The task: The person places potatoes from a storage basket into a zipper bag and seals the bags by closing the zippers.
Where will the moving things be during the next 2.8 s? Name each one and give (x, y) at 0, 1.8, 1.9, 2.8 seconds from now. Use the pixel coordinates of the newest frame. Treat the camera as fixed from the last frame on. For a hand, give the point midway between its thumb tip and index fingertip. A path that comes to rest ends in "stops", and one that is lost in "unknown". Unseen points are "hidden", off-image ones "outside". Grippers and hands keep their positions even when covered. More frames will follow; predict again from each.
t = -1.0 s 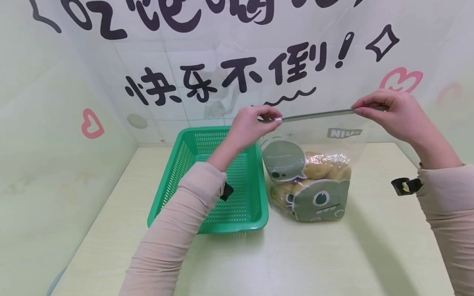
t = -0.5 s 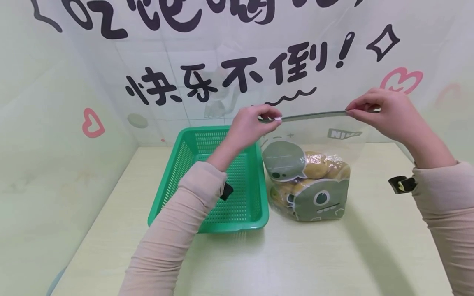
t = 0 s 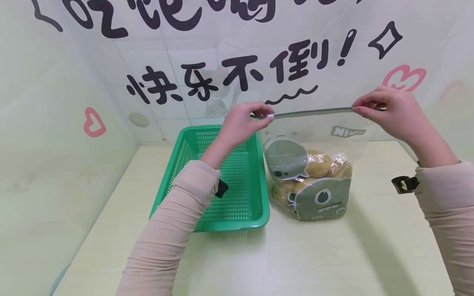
clear zipper bag of potatoes with green cartoon print: (313, 165) (333, 174) (338, 177) (320, 181)
left hand: (266, 116) (260, 126) (262, 127) (256, 116)
right hand: (348, 110) (411, 117) unknown

